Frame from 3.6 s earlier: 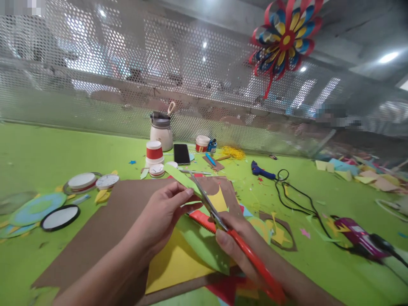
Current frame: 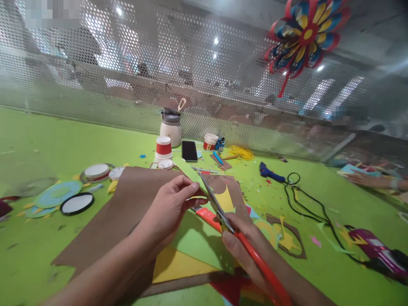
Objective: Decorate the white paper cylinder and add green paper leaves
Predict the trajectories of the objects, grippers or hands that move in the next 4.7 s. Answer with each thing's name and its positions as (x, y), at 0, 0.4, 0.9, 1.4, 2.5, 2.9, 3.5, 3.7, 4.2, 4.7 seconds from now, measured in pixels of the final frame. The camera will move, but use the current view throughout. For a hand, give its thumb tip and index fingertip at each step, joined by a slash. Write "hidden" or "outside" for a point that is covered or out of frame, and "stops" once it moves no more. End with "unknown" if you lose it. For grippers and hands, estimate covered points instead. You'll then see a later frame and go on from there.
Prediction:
narrow green paper strip: (191, 174) (191, 174) (191, 173) (190, 172) (188, 173) (187, 178) (182, 176) stops
left hand: (203, 184)/(197, 189) (203, 183)/(198, 190) (200, 181)/(202, 188) (198, 180)/(202, 186) (202, 181)/(197, 189) (205, 185)/(201, 191) (207, 183)/(204, 188) (207, 183)/(203, 188) (207, 183)/(204, 187) (204, 182)/(206, 185)
right hand: (221, 232)/(213, 229) (221, 233)/(214, 228) (221, 234)/(215, 230) (220, 233)/(213, 227) (227, 224)/(212, 225) (226, 225)/(215, 234) (223, 230)/(211, 223) (222, 231)/(209, 223) (222, 231)/(211, 224) (226, 234)/(211, 230)

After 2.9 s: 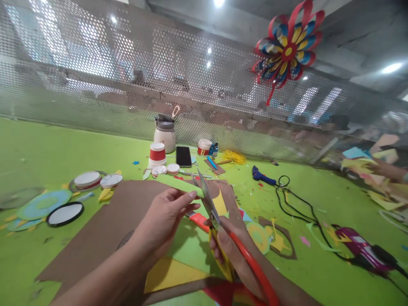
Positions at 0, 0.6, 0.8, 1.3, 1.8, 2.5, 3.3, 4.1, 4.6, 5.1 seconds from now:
left hand: (198, 191)/(194, 196) (199, 188)/(197, 194) (199, 188)/(196, 194) (199, 189)/(197, 192) (196, 188)/(198, 191) (201, 193)/(199, 195) (200, 194)/(204, 197) (203, 195)/(207, 196) (201, 196)/(204, 199) (202, 196)/(203, 199)
right hand: (217, 229)/(208, 239) (215, 234)/(204, 228) (214, 235)/(203, 228) (214, 235)/(204, 229) (216, 238)/(204, 235) (218, 239)/(202, 230) (213, 240)/(202, 229) (212, 247)/(205, 230) (214, 247)/(206, 233) (213, 244)/(208, 247)

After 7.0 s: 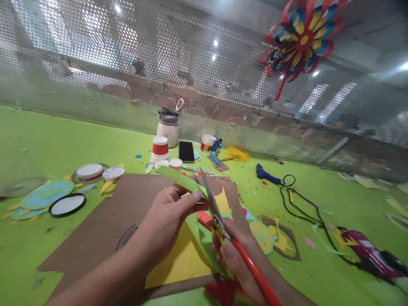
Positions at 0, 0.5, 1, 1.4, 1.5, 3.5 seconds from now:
left hand: (206, 193)/(211, 186) (205, 194)/(209, 193) (206, 193)/(209, 194) (205, 191)/(208, 194) (204, 189)/(206, 193) (204, 189)/(198, 196)

